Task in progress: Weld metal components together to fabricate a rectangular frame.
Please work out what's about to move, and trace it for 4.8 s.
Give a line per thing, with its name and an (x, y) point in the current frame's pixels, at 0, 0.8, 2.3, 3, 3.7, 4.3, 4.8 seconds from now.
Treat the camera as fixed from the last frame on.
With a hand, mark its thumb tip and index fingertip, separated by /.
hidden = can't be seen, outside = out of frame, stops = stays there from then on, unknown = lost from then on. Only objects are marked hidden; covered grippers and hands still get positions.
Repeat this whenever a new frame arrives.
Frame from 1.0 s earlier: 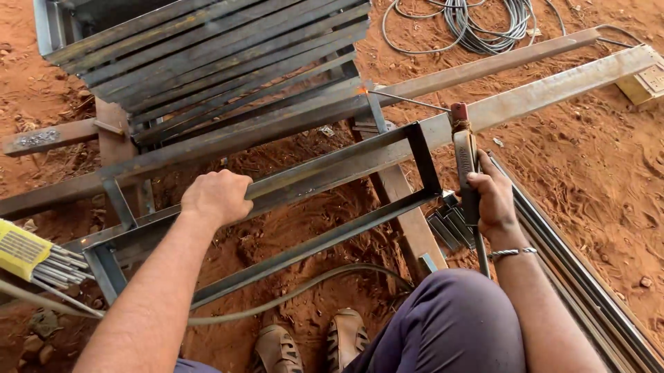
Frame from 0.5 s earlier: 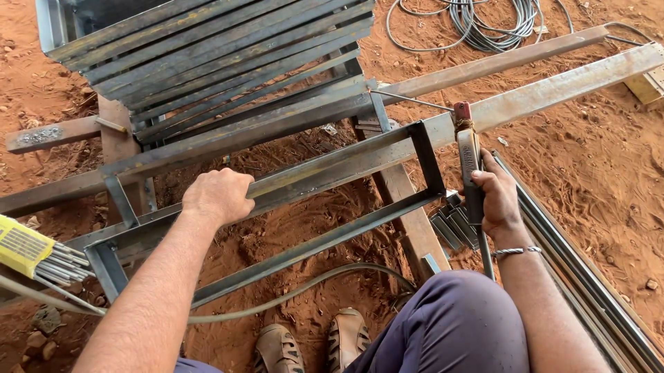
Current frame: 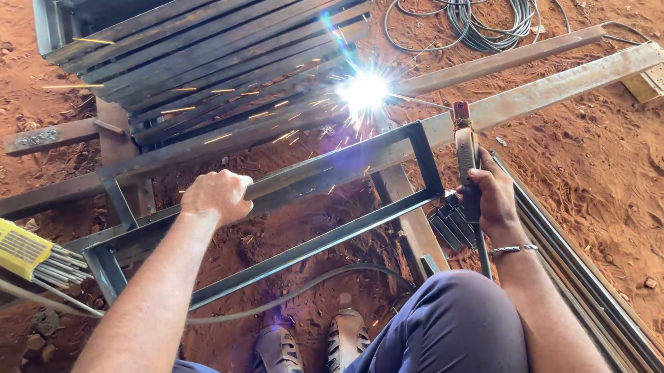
welding electrode holder with rod: (468, 163) (466, 162) (466, 162) (464, 163) (493, 134) (265, 177) (196, 183)
left hand: (243, 204)/(247, 192) (245, 205)/(246, 192) (245, 207)/(245, 195) (244, 207)/(248, 196) (271, 191)/(239, 198) (260, 185)/(262, 182) (274, 184)/(265, 173)
right hand: (473, 175)/(473, 147) (470, 172)/(470, 145) (474, 172)/(474, 145) (471, 172)/(469, 146) (471, 172)/(508, 129) (310, 200)/(266, 167) (236, 198)/(177, 187)

